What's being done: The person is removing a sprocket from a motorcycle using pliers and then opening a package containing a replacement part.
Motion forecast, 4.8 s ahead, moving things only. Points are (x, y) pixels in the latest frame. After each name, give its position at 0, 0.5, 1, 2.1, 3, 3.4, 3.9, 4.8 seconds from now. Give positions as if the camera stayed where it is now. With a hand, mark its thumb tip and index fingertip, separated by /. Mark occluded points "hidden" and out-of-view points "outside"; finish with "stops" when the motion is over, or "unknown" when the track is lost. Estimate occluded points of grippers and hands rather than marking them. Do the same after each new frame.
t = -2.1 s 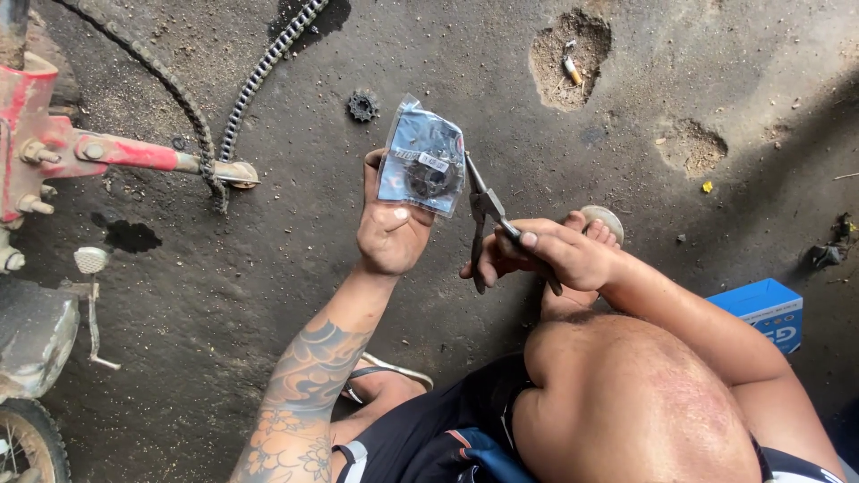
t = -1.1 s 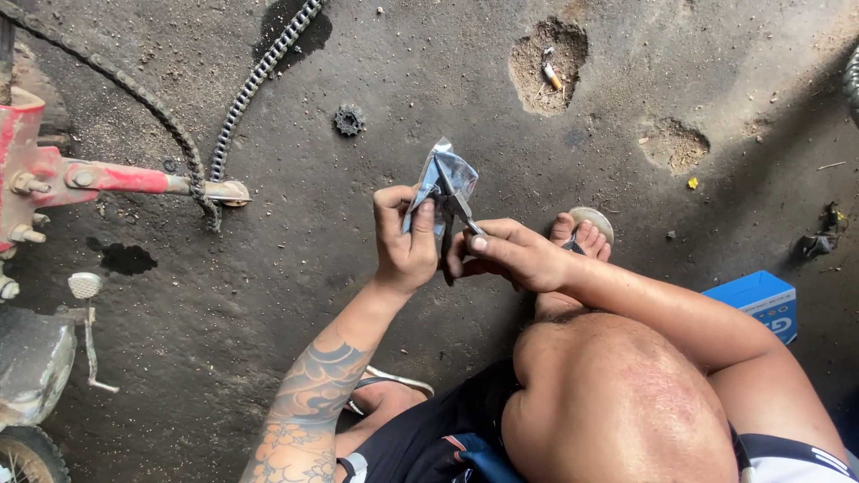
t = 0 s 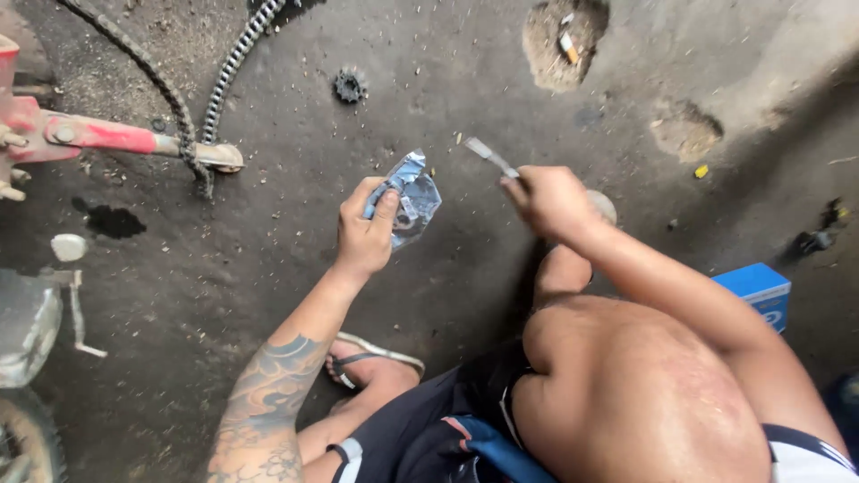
metal circlip pliers: (499, 162) (485, 167) (468, 172) hidden (521, 177) stops
silvery plastic parts bag: (408, 199) (446, 183) (456, 239) (497, 185) (490, 170) (478, 108) (449, 87) (449, 87)
narrow strip of silvery plastic: hidden hidden (410, 127) (511, 77) stops
shiny steel sprocket: hidden hidden hidden hidden (436, 163) (419, 157) (446, 156) (435, 169)
left hand: (386, 187)/(397, 194) (442, 185)/(451, 181) (384, 128)/(402, 143) (502, 209)/(470, 189) (431, 169)/(429, 163) (398, 155)/(405, 158) (405, 154)/(412, 147) (420, 173)/(403, 168)
right hand: (511, 182)/(529, 201) (457, 184)/(453, 181) (454, 225)/(464, 239) (548, 141)/(516, 161) (527, 117)/(498, 142) (477, 127)/(495, 95) (464, 163)/(458, 164) (452, 178)/(450, 182)

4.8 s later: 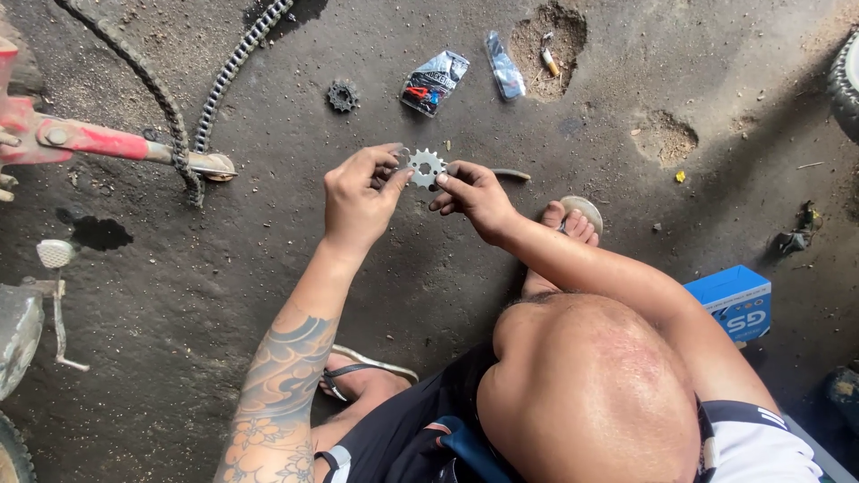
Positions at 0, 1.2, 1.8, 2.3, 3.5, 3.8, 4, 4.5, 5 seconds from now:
shiny steel sprocket: (425, 168) (407, 182) (210, 316) hidden (40, 255) (8, 246) outside outside outside
small oval metal retainer plate: (400, 157) (380, 137) stops
left hand: (411, 170)/(394, 164) (374, 179)/(381, 161) (207, 331)/(184, 319) (78, 276)/(60, 277) (70, 266)/(19, 262) (40, 266)/outside (16, 257)/outside outside (11, 255)/outside
right hand: (442, 177)/(440, 182) (418, 200)/(418, 199) (230, 310)/(239, 306) (84, 250)/(86, 240) (44, 236)/(69, 238) (18, 232)/(47, 241) outside/(31, 238) (30, 237)/(39, 240) (48, 228)/(44, 220)

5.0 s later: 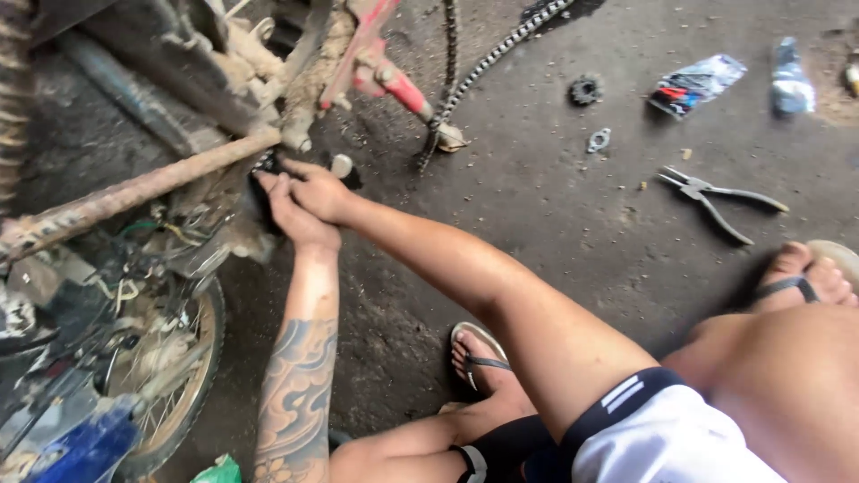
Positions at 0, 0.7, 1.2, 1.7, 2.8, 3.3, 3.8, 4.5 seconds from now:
shiny steel sprocket: (267, 162) (249, 166) (239, 156) (233, 148) (256, 155) (260, 155) (260, 150) (265, 156)
small oval metal retainer plate: (597, 140) (597, 140) (597, 140) (576, 125) (562, 115) (564, 120) (317, 168) hidden
left hand: (278, 171)/(257, 152) (281, 182)/(252, 170) (259, 178)/(244, 153) (256, 174)/(245, 143) (248, 188)/(257, 161) (238, 187)/(263, 155) (238, 197)/(269, 155) (248, 188)/(262, 157)
right hand: (296, 162)/(294, 156) (373, 208)/(364, 202) (451, 192)/(449, 186) (580, 131)/(600, 102) (560, 125)/(575, 107) (561, 131)/(575, 110) (339, 170)/(334, 160) (292, 149)/(284, 150)

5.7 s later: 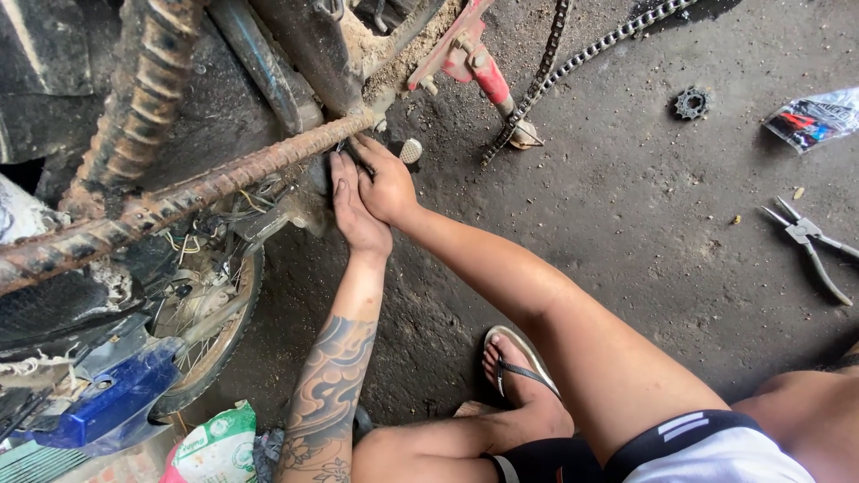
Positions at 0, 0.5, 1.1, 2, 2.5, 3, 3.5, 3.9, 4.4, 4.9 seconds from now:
right hand: (361, 166)/(348, 138) (359, 172)/(348, 141) (368, 172)/(360, 138) (366, 185)/(360, 141) (371, 185)/(346, 142) (368, 188)/(359, 142) (359, 193)/(348, 140) (357, 194)/(348, 149) (359, 180)/(358, 134) (360, 185)/(350, 144)

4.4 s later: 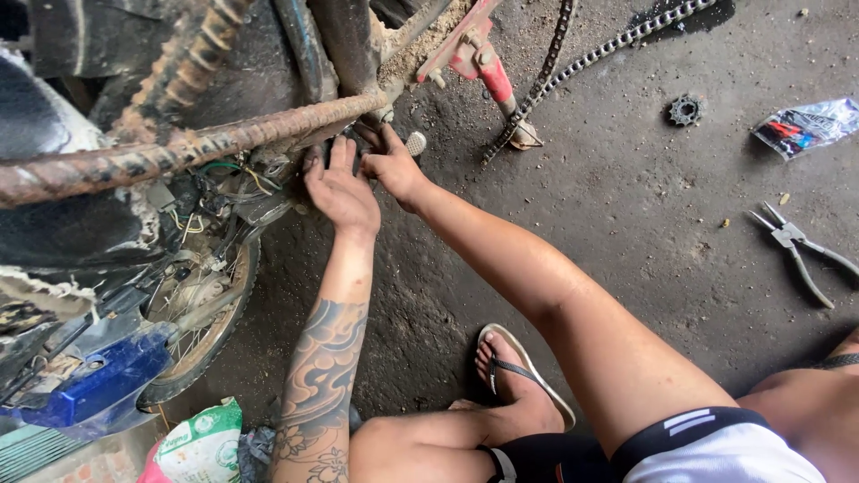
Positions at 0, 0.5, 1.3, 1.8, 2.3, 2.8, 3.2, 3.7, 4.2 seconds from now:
silvery plastic parts bag: (805, 127) (805, 127) (805, 127) (805, 127) (805, 127) (805, 127) (764, 88) (601, 114) (631, 107)
shiny steel sprocket: hidden (340, 129) (338, 129) hidden hidden hidden hidden (312, 122) hidden
left hand: (312, 161)/(318, 148) (330, 149)/(328, 134) (352, 154)/(335, 137) (368, 149)/(342, 138) (334, 124)/(332, 136) (319, 148)/(330, 107) (328, 128)/(305, 126) (566, 142)/(569, 152) (530, 206)/(512, 182)
right hand: (361, 163)/(361, 116) (362, 168)/(352, 126) (360, 158)/(353, 122) (380, 167)/(372, 130) (421, 232)/(417, 219) (581, 196)/(585, 195) (750, 110)/(746, 104) (618, 120)/(596, 162) (655, 109)/(654, 140)

